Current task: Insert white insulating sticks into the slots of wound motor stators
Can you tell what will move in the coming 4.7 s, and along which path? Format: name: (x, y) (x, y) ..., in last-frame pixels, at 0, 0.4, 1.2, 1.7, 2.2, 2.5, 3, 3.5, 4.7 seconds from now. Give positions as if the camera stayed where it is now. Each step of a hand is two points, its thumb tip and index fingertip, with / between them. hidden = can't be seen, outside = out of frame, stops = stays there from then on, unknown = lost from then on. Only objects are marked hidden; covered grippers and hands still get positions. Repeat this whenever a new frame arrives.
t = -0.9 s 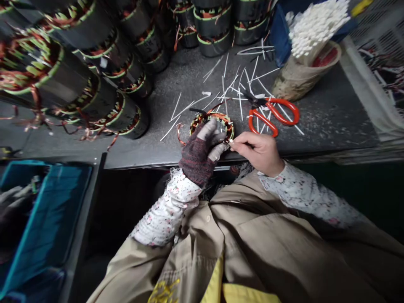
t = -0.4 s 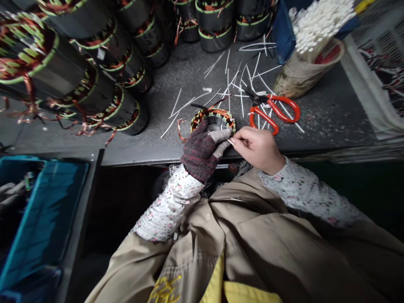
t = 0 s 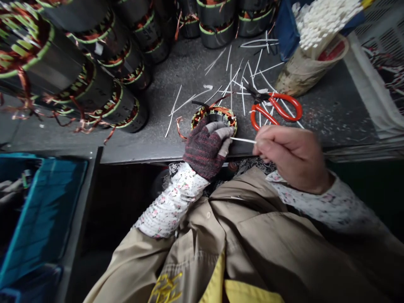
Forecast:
wound motor stator ring: (215, 125) (218, 127) (226, 129) (217, 124) (215, 121) (216, 121) (213, 120) (212, 121) (218, 127)
white insulating stick: (244, 141) (251, 131) (235, 101) (218, 85) (211, 78) (211, 78) (210, 78) (210, 78) (223, 83)
white insulating stick: hidden hidden hidden (334, 48) (247, 146) (240, 143) (232, 136) (227, 138) (250, 132)
left hand: (228, 139)/(230, 130) (234, 144)/(229, 142) (219, 146)/(223, 144) (227, 143)/(224, 140) (229, 139)/(226, 127) (229, 140)/(226, 111) (228, 134)/(231, 128) (228, 136)/(232, 131) (231, 153)/(218, 142)
right hand: (246, 138)/(248, 156) (267, 113)/(264, 138) (269, 110)/(266, 112) (321, 61)/(316, 61) (266, 155)/(260, 164) (254, 140)/(251, 155) (238, 135)/(237, 146) (232, 138)/(239, 149) (274, 114)/(267, 101)

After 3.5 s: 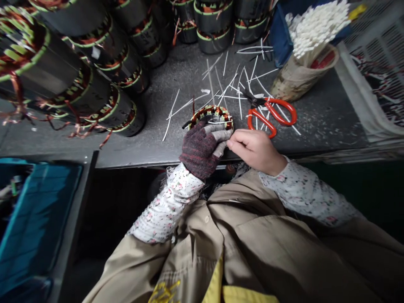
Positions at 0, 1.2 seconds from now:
wound motor stator ring: (211, 125) (218, 130)
white insulating stick: (210, 83) (223, 88)
white insulating stick: (227, 142) (249, 136)
left hand: (228, 141)/(231, 135) (230, 157)/(217, 145)
right hand: (232, 142)/(239, 154) (272, 119)/(265, 106)

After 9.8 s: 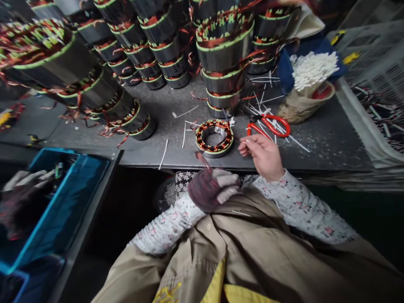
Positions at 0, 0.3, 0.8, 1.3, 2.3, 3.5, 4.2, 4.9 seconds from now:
wound motor stator ring: (214, 138) (214, 138) (211, 139) (213, 140) (222, 137) (221, 137) (220, 138) (225, 139)
white insulating stick: hidden hidden hidden hidden (323, 84) (236, 149) (235, 152) (252, 139)
left hand: (233, 182)/(231, 171) (226, 149)/(225, 144) (226, 151)/(219, 148) (229, 149)/(223, 146) (232, 151)/(230, 145) (234, 148)/(235, 144) (233, 151)/(238, 146) (241, 155)/(232, 128)
right hand: (249, 137)/(242, 141) (225, 130)/(223, 130) (210, 130)/(226, 124) (204, 122)/(216, 124) (319, 88)/(315, 87) (241, 149)/(241, 158) (233, 150)/(240, 157) (257, 125)/(258, 144)

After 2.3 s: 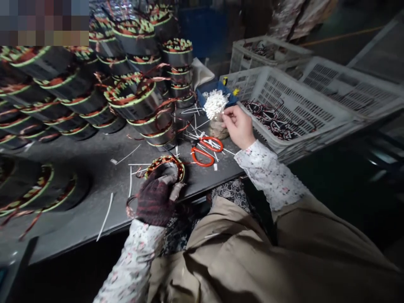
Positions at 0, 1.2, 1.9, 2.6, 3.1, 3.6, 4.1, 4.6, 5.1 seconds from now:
wound motor stator ring: (165, 175) (160, 178) (161, 178) (166, 177) (168, 176) (174, 173) (171, 178) (164, 177) (163, 177)
white insulating stick: (222, 114) (181, 181) (183, 183) (187, 170) (196, 161) (197, 155) (186, 148) (177, 142) (175, 143)
white insulating stick: hidden hidden hidden hidden hidden hidden (216, 118) (193, 180) (184, 183)
left hand: (181, 183)/(177, 177) (178, 181)/(179, 176) (179, 184)/(183, 177) (189, 183)/(171, 164) (176, 190)/(178, 177) (169, 189)/(169, 186) (182, 191)/(178, 186) (182, 188)/(180, 176) (178, 182)/(162, 164)
right hand: (222, 116)/(219, 116) (184, 181)/(188, 187) (181, 181)/(189, 186) (185, 158)/(194, 172) (180, 189)/(183, 188) (182, 187)/(182, 185) (213, 115)/(219, 119) (212, 202)/(210, 206) (189, 185)/(190, 188)

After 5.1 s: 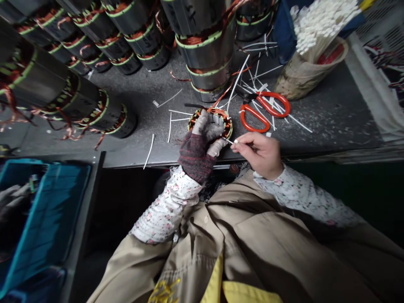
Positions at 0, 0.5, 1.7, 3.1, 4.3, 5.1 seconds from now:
white insulating stick: (237, 82) (238, 82) (245, 76) (230, 81) stops
white insulating stick: (229, 141) (227, 143) (217, 143) (205, 76) stops
white insulating stick: hidden hidden hidden (332, 49) (306, 95) (225, 143)
left hand: (222, 139)/(211, 110) (223, 141)/(226, 134) (211, 147)/(211, 137) (223, 148)/(217, 142) (224, 149)/(220, 118) (225, 147)/(219, 119)
right hand: (236, 145)/(235, 149) (227, 138)/(232, 146) (231, 147)/(220, 144) (330, 61)/(331, 48) (300, 98)/(291, 99) (238, 151)/(232, 158)

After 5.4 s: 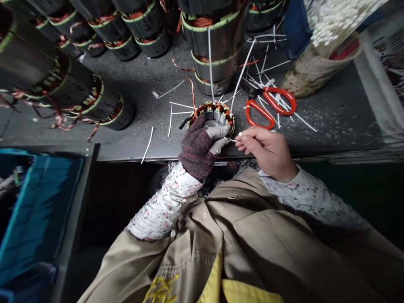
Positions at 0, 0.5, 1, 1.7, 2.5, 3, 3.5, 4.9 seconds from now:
wound motor stator ring: (211, 123) (212, 123) (212, 123) (217, 123) (212, 131) (212, 131) (212, 128) (141, 97)
red-handled scissors: (265, 102) (265, 102) (265, 102) (265, 102) (273, 117) (265, 128) (257, 142) (267, 108)
white insulating stick: (242, 72) (243, 73) (244, 73) (253, 77) (244, 94) (243, 94) hidden hidden
white insulating stick: (211, 65) (211, 65) (212, 64) (220, 64) (219, 77) hidden hidden hidden
white insulating stick: (232, 140) (233, 138) (232, 141) (248, 131) (238, 126) (237, 127) (237, 174) hidden
left hand: (226, 139)/(231, 130) (224, 140)/(233, 134) (227, 142)/(234, 135) (232, 145)/(222, 146) (226, 153)/(212, 144) stops
right hand: (240, 137)/(235, 145) (235, 138)/(241, 149) (227, 141)/(238, 151) (257, 114)/(265, 138) (275, 118)/(269, 97) (255, 129)/(246, 116) (257, 144)/(246, 133) (266, 119)/(262, 117)

